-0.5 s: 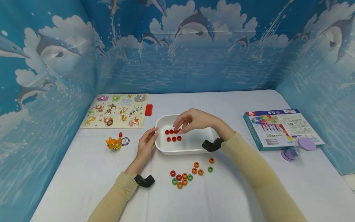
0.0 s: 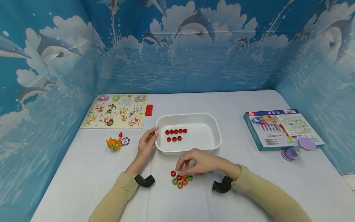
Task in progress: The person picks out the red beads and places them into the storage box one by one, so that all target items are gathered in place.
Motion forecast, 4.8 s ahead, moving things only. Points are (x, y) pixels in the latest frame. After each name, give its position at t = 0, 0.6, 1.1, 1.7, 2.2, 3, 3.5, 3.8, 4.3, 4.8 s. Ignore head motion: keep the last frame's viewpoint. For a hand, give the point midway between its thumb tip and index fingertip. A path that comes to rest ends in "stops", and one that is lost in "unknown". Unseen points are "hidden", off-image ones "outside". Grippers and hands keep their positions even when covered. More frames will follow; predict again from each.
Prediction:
red bead: (179, 178) (179, 178) (180, 174) (179, 130) (183, 135) stops
right hand: (185, 172) (183, 180) (184, 175) (183, 131) (187, 134) (185, 125) (177, 164) (174, 172) (176, 174) (180, 172)

